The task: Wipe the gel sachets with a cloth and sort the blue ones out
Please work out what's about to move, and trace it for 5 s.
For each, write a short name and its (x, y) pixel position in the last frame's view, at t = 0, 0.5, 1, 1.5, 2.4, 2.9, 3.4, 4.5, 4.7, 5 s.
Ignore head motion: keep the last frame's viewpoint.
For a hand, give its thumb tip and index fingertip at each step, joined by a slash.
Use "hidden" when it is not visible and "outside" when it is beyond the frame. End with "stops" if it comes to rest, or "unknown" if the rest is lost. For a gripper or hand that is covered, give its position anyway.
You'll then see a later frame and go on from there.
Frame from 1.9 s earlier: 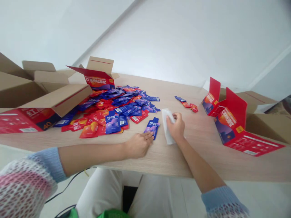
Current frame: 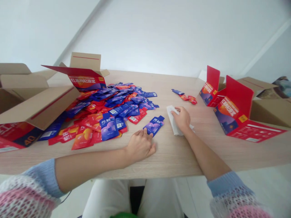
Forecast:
white cloth: (175, 121) (162, 127) (164, 127) (159, 130) (157, 131) (176, 121) (159, 131) (157, 135) (161, 128) (173, 122)
blue gel sachet: (154, 126) (152, 128) (153, 127) (149, 127) (153, 123) (154, 124) (149, 125) (153, 119) (150, 127) (153, 124)
left hand: (154, 145)/(150, 136) (152, 147)/(151, 134) (154, 143)/(151, 134) (148, 141)/(151, 136) stops
right hand: (172, 111)/(176, 108) (157, 118)/(158, 117) (158, 118)/(157, 117) (153, 122)/(153, 120) (148, 127)/(147, 126) (170, 112)/(170, 112) (148, 125)/(149, 124) (148, 127)/(148, 126) (152, 120)/(155, 121) (166, 114)/(169, 116)

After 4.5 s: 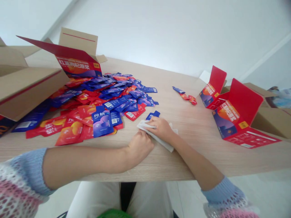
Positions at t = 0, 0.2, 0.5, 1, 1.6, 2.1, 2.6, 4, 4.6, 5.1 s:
white cloth: (156, 134) (159, 127) (172, 122) (159, 129) (167, 137) (170, 127) (163, 140) (163, 131) (167, 132) (163, 139)
blue gel sachet: (152, 117) (149, 125) (152, 122) (149, 126) (150, 121) (153, 124) (156, 119) (150, 127) (151, 126) (153, 124)
right hand: (146, 125)/(146, 124) (150, 118)/(153, 119) (165, 112)/(168, 115) (149, 121)/(151, 121) (154, 129)/(161, 131) (164, 114)/(165, 118) (148, 131)/(154, 133) (155, 118)/(158, 122) (160, 117)/(164, 121) (149, 129)/(155, 130)

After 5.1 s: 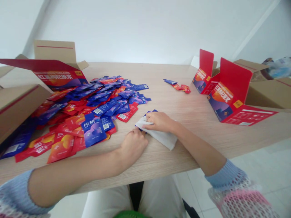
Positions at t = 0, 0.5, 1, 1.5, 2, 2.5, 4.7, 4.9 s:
white cloth: (159, 134) (173, 126) (161, 128) (163, 136) (174, 120) (151, 117) (155, 119) (163, 116)
blue gel sachet: (146, 121) (146, 121) (144, 124) (144, 118) (146, 120) (140, 128) hidden (147, 118)
right hand: (142, 127)/(149, 127) (161, 114)/(169, 118) (150, 114)/(155, 118) (145, 130)/(153, 130) (166, 104)/(169, 109) (141, 129)/(137, 121) (146, 117)/(145, 111) (152, 112)/(153, 106)

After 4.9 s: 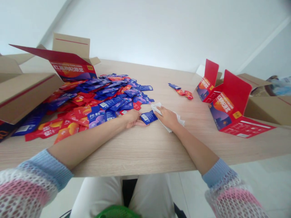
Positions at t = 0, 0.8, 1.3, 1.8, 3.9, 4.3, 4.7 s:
white cloth: (164, 117) (151, 122) (173, 118) (161, 113) (166, 117) (154, 118) (155, 120)
blue gel sachet: (149, 117) (154, 113) (150, 113) (149, 119) (152, 123) (144, 126) (145, 123)
left hand: (143, 114)/(148, 117) (144, 116)/(148, 115) (147, 117)/(148, 117) (148, 120)/(150, 118) (145, 120)/(150, 118) stops
right hand: (154, 112)/(155, 107) (149, 127)/(142, 124) (167, 115)/(163, 113) (156, 119)/(150, 112) (164, 121)/(159, 117) (152, 124)/(142, 119) (158, 127)/(151, 124)

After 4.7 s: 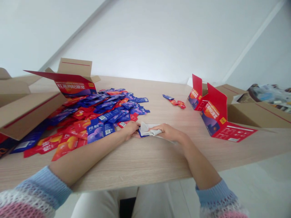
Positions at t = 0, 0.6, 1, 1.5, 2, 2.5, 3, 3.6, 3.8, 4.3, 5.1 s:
white cloth: (151, 130) (151, 124) (153, 122) (173, 119) (173, 120) (174, 120) (167, 113) (162, 123) (165, 125) (168, 120) (182, 120)
blue gel sachet: (142, 133) (143, 132) (144, 130) (149, 117) (135, 123) (144, 109) hidden hidden hidden hidden hidden
blue gel sachet: (168, 97) (168, 97) (168, 97) (168, 97) (168, 97) (168, 97) (168, 97) (160, 95) (153, 98) (158, 105) (169, 122)
left hand: (142, 129)/(146, 128) (141, 128)/(146, 127) (141, 128)/(145, 128) (139, 123)/(141, 122) (135, 134)/(135, 136) (147, 115)/(142, 118) (162, 98)/(161, 93) (169, 100)/(170, 100) (166, 99)/(166, 100) (178, 105)/(179, 104) (168, 131)/(170, 121)
right hand: (154, 136)/(147, 134) (152, 131)/(142, 125) (150, 130)/(145, 123) (166, 121)/(167, 117) (167, 121)/(166, 118) (168, 119)/(164, 118) (177, 113)/(178, 105) (158, 120)/(158, 116) (166, 117)/(165, 116) (167, 114)/(167, 114) (193, 112)/(190, 113)

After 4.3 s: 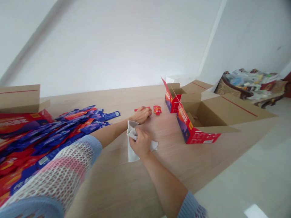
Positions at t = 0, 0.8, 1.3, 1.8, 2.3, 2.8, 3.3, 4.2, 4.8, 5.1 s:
white cloth: (135, 142) (156, 133) (127, 143) (105, 156) (109, 162) (126, 145) (98, 171) (98, 168) (117, 144) (109, 152)
blue gel sachet: (130, 120) (140, 140) (115, 155) (110, 171) (112, 174) (112, 170) hidden hidden (107, 164) (105, 169)
left hand: (149, 116)/(151, 114) (138, 154)/(141, 140) (105, 161)/(105, 153) (103, 169)/(101, 159) (107, 176)/(104, 164) (103, 197)/(107, 179) unknown
right hand: (133, 135)/(134, 134) (163, 122)/(163, 123) (122, 146)/(123, 140) (103, 177)/(106, 170) (108, 174)/(111, 169) (122, 159)/(119, 150) (102, 193)/(92, 186) (100, 187)/(96, 182) (117, 156)/(115, 151) (110, 170)/(102, 164)

